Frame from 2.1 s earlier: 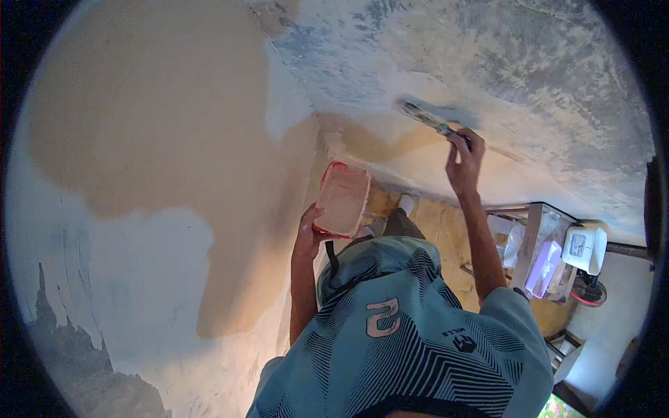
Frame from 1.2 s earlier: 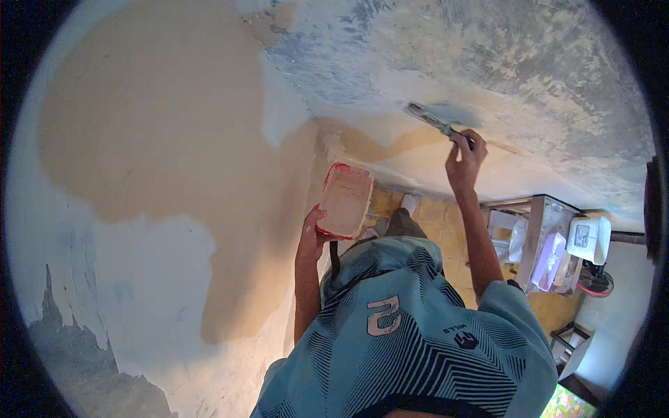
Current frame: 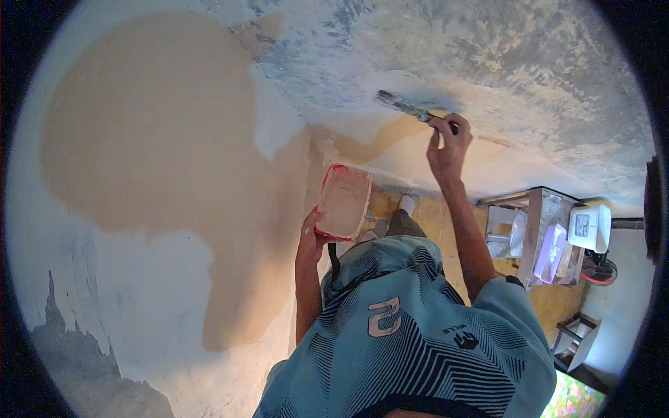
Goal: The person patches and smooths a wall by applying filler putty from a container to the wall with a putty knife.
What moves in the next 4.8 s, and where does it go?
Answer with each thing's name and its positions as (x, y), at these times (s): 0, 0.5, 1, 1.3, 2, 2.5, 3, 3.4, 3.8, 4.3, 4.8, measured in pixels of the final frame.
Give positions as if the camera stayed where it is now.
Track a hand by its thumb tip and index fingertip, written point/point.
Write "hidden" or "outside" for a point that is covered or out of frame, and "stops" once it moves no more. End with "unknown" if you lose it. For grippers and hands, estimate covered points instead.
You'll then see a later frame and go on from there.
red plastic putty container: (343, 202) (345, 200) (345, 199) (346, 198) (344, 200) (343, 198) (345, 201) (343, 197) (342, 199) (348, 187) (362, 188)
putty knife with green-black handle: (418, 112) (423, 112) (476, 125) (421, 106) (430, 95) (440, 97) (431, 103) (465, 116) (455, 119) (435, 178) (399, 187)
left hand: (321, 213)/(328, 202) (323, 211)/(329, 198) (323, 211)/(330, 199) (324, 210)/(331, 198) (322, 211)/(329, 199) (320, 210)/(328, 200) (324, 212)/(331, 201) (322, 210)/(329, 199) (319, 212)/(327, 200) (331, 211)/(326, 189) (364, 226)/(336, 193)
right hand: (438, 134)/(433, 123) (446, 133)/(440, 123) (490, 145)/(490, 136) (446, 127)/(440, 117) (455, 118)/(451, 106) (463, 120)/(459, 108) (451, 124)/(448, 114) (480, 137)/(480, 129) (470, 138)/(470, 130) (458, 207)/(458, 191) (422, 190)/(416, 179)

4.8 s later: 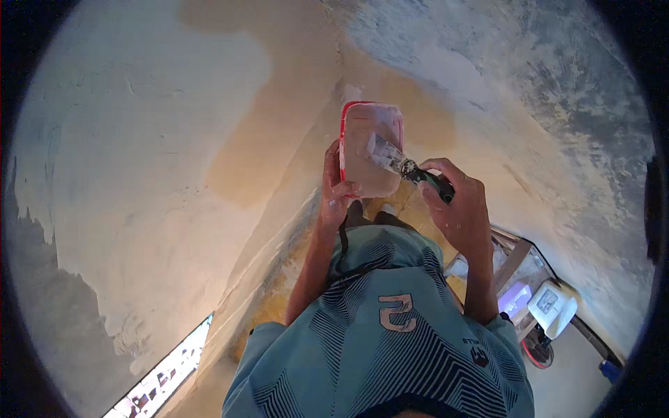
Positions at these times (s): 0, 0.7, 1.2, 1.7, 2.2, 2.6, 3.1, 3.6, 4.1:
red plastic putty container: (370, 149) (380, 174) (353, 165) (338, 158) (339, 132) (354, 103) (359, 94) (347, 126) (342, 143)
putty knife with green-black handle: (408, 168) (402, 192) (395, 179) (385, 177) (392, 134) (420, 91) (430, 79) (432, 89) (445, 101)
left hand: (353, 187)/(341, 141) (369, 218)/(345, 163) (332, 197)/(328, 162) (315, 178)/(318, 153) (315, 152)/(320, 129) (332, 120)/(338, 108) (338, 113)/(341, 96) (326, 147)/(333, 126) (319, 162)/(327, 140)
right hand: (428, 184)/(428, 169) (421, 202)/(418, 185) (423, 187)/(415, 178) (404, 209)/(405, 184) (413, 161)/(415, 142) (433, 113)/(433, 102) (447, 97)/(446, 96) (452, 110)/(449, 108) (462, 122)/(460, 120)

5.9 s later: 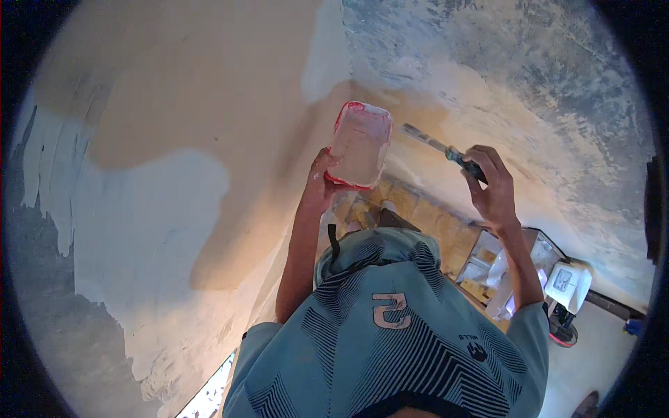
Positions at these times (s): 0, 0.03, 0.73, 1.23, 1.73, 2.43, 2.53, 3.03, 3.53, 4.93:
red plastic putty container: (360, 145) (360, 145) (363, 152) (356, 162) (352, 176) (346, 181) (346, 183) (343, 185) (353, 186) (412, 191)
putty knife with green-black handle: (446, 150) (442, 147) (448, 150) (446, 166) (421, 112) (425, 99) (427, 95) (442, 93) (427, 131) (433, 181)
left hand: (336, 158)/(340, 148) (337, 158)/(341, 148) (338, 165)/(343, 152) (333, 176)/(338, 163) (330, 188)/(336, 176) (325, 194)/(331, 180) (324, 197)/(329, 182) (320, 199)/(322, 185) (330, 201)/(332, 184) (400, 209)/(396, 189)
right hand: (467, 178)/(462, 161) (465, 175)/(461, 157) (470, 172)/(472, 157) (467, 177)/(461, 171) (446, 133)/(441, 124) (443, 125)/(442, 107) (443, 117)/(443, 100) (457, 117)/(463, 102) (445, 161)/(443, 144) (444, 210)/(448, 187)

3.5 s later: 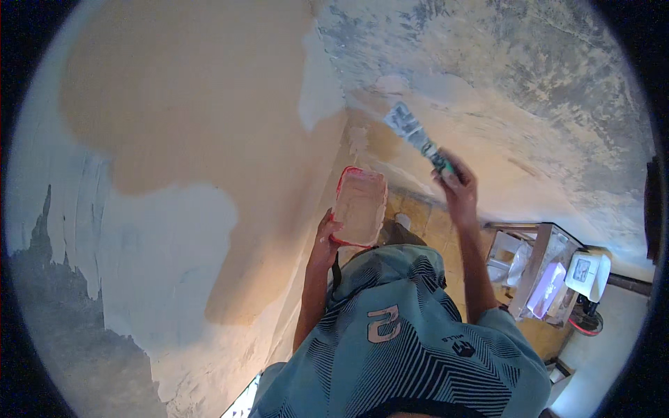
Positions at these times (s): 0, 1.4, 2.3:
red plastic putty container: (360, 207) (418, 205) (457, 197)
putty knife with green-black handle: (424, 144) (437, 193) (491, 195)
left hand: (339, 224)/(340, 207) (407, 225)/(403, 204) (512, 215)/(515, 196)
right hand: (445, 172)/(442, 155) (451, 220)/(454, 196) (480, 224)/(480, 198)

